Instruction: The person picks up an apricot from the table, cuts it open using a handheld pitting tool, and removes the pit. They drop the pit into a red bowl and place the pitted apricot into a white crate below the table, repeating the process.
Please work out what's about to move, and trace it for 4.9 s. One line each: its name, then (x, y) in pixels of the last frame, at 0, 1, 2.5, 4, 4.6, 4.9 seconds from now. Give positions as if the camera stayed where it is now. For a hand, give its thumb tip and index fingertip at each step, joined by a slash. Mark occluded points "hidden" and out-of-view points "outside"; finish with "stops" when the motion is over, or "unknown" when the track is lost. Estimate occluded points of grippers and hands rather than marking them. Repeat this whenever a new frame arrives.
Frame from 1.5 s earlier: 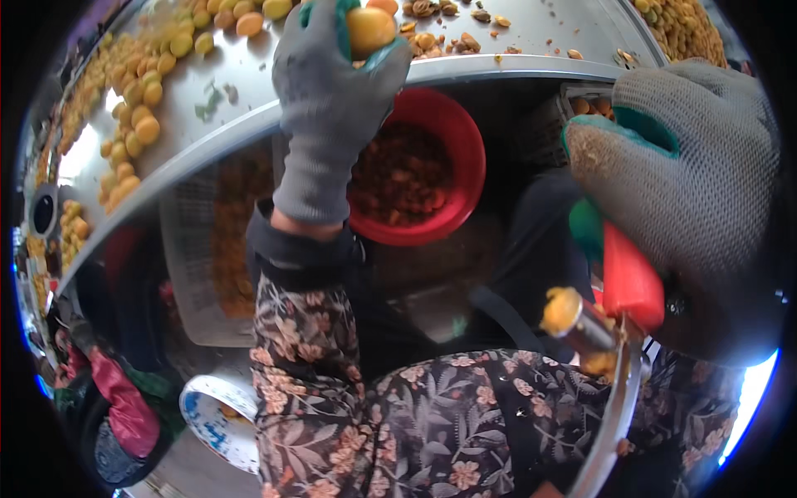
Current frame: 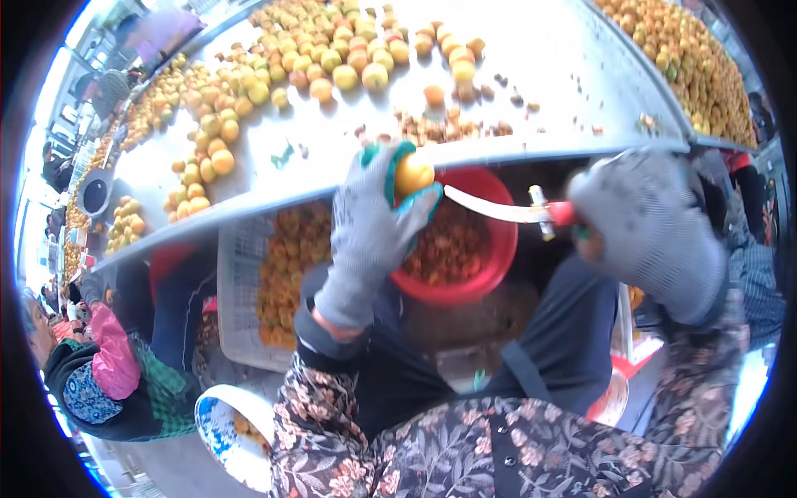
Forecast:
red-handled pitting knife: (545, 213) (499, 133) (455, 156) (492, 136) (470, 152) (447, 146)
yellow apricot: (412, 176) (416, 118) (411, 142) (413, 124) (425, 133) (403, 124)
left hand: (431, 187)/(407, 149) (430, 136)/(422, 100) (432, 161)/(400, 111) (390, 119)/(433, 114) (416, 137)/(434, 128) (404, 124)/(415, 111)
right hand: (577, 221)/(583, 200) (477, 166)/(467, 149) (443, 175)/(443, 149) (469, 157)/(469, 147) (456, 176)/(461, 132) (449, 157)/(447, 129)

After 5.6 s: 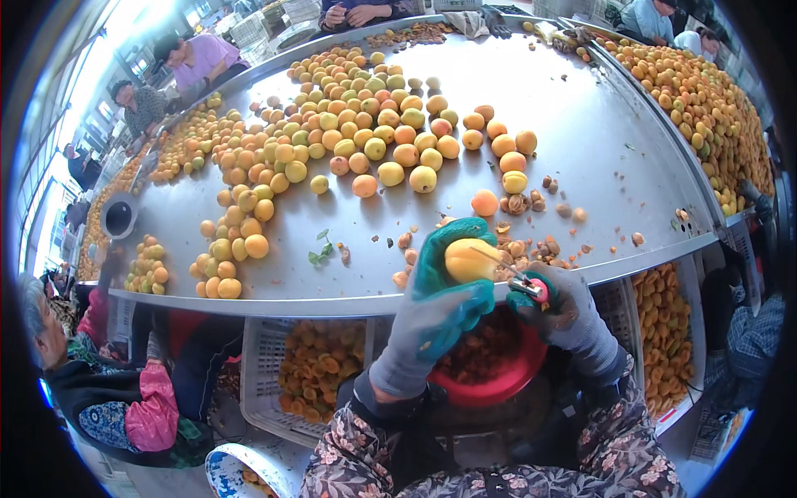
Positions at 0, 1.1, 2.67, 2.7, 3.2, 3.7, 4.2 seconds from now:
red-handled pitting knife: (530, 288) (526, 296) (513, 292) (514, 291) (507, 286) (506, 293) (532, 326)
yellow apricot: (471, 260) (479, 259) (480, 264) (480, 263) (478, 258) (474, 256) (506, 300)
left hand: (483, 284)/(475, 232) (477, 285)/(469, 220) (486, 280)/(493, 255) (485, 277)/(491, 251) (480, 265)/(480, 240) (469, 265)/(480, 246) (477, 274)/(516, 293)
right hand: (519, 307)/(522, 286) (526, 316)/(529, 283) (518, 300)/(510, 279) (518, 301)/(511, 279) (509, 302)/(509, 279) (501, 307)/(506, 283) (518, 313)/(517, 261)

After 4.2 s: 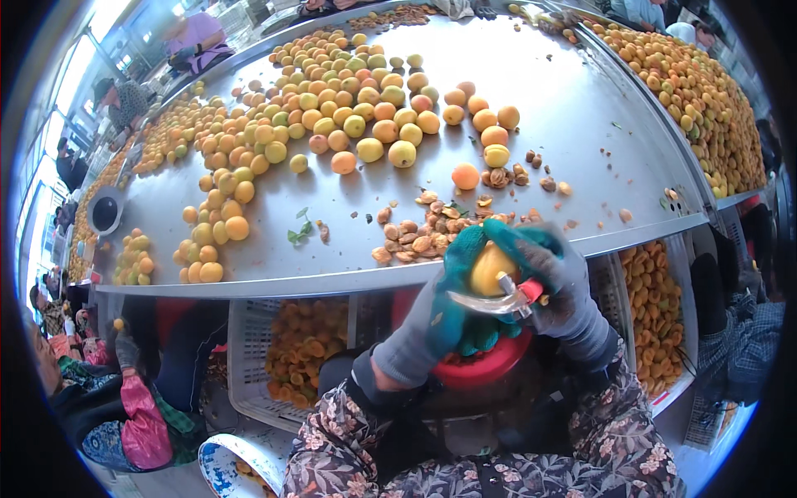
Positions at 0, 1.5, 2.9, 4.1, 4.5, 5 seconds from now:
red-handled pitting knife: (519, 296) (583, 220) (599, 247) (575, 285) (556, 267) (575, 260)
yellow apricot: (492, 270) (457, 229) (483, 261) (464, 270) (465, 255) (457, 269)
left hand: (463, 244)/(503, 265) (438, 224)/(465, 207) (482, 255)/(492, 233) (471, 253)/(468, 233) (473, 270)/(449, 220) (468, 244)/(473, 231)
right hand: (505, 284)/(502, 227) (581, 190)/(550, 177) (569, 245)/(550, 221) (515, 283)/(513, 252) (501, 272)/(500, 258) (519, 272)/(504, 250)

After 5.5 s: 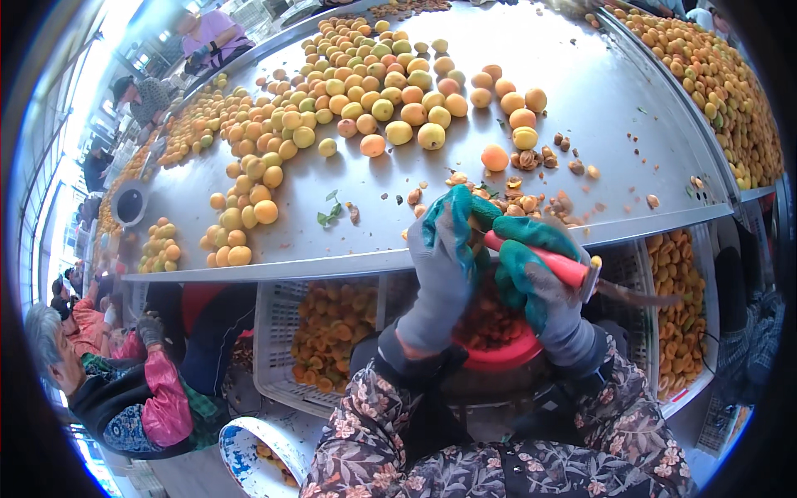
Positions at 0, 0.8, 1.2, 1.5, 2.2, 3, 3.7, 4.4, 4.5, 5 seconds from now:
red-handled pitting knife: (573, 273) (591, 226) (571, 243) (524, 250) (586, 193) (608, 186) (611, 212) (522, 230) (541, 236) (512, 241)
yellow apricot: (473, 233) (490, 230) (460, 205) (457, 201) (325, 260) hidden hidden hidden hidden hidden
orange apricot: (494, 158) (494, 158) (494, 158) (494, 158) (494, 158) (533, 175) (581, 199) (482, 217) (492, 218) (481, 231)
left hand: (492, 231)/(464, 192) (475, 191)/(491, 206) (438, 172)/(464, 178) (447, 184)/(462, 178) (346, 236)/(350, 218) (524, 164)/(508, 152) (560, 204)/(555, 155) (489, 233)/(481, 190) (490, 230)/(477, 184) (476, 220)/(478, 208)
right hand: (512, 264)/(505, 238) (542, 219)/(519, 216) (526, 217)/(516, 192) (479, 237)/(487, 200) (581, 197)/(572, 185) (581, 204)/(622, 150) (592, 224)/(575, 205) (514, 242)/(517, 216) (521, 248)/(527, 218) (501, 251)/(502, 220)

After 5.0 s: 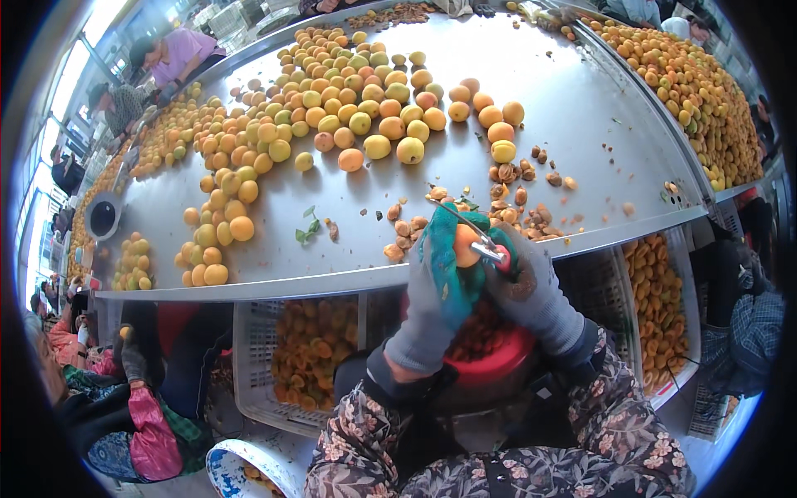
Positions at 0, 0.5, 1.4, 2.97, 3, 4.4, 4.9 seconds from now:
red-handled pitting knife: (496, 254) (490, 254) (537, 267) (528, 275) (527, 276) (509, 261) (538, 265)
orange apricot: (466, 245) (470, 243) (476, 230) (491, 249) (492, 251) (444, 217) (428, 219)
left hand: (459, 235)/(460, 222) (457, 229)/(457, 216) (476, 255)/(477, 200) (497, 268)/(499, 224) (502, 273)/(503, 229) (435, 213)/(465, 204) (406, 204)/(469, 226)
right hand: (485, 264)/(485, 234) (472, 274)/(467, 259) (521, 280)/(524, 254) (531, 285)/(530, 253) (527, 287)/(526, 255) (512, 267)/(513, 254) (529, 268)/(532, 237)

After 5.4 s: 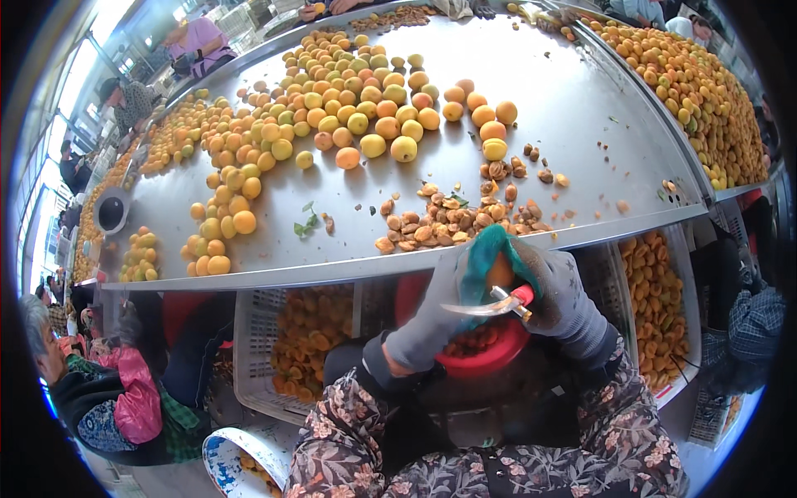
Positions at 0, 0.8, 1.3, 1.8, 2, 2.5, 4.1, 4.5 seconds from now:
red-handled pitting knife: (513, 301) (466, 227) (571, 215) (544, 247) (531, 255) (514, 241) (583, 198) (586, 206)
orange apricot: (499, 270) (435, 232) (449, 247) (428, 234) (424, 233) (413, 234) (342, 257) hidden
left hand: (512, 290)/(495, 232) (431, 237)/(456, 224) (442, 260)/(457, 215) (442, 246)/(418, 211) (436, 236)/(416, 216) (434, 237)/(418, 210) (360, 261)/(357, 241) (387, 180)/(383, 141)
right hand: (502, 293)/(500, 238) (482, 233)/(458, 197) (535, 203)/(502, 170) (484, 248)/(481, 222) (470, 251)/(468, 228) (457, 243)/(458, 213) (560, 174)/(538, 172) (565, 198)/(537, 180)

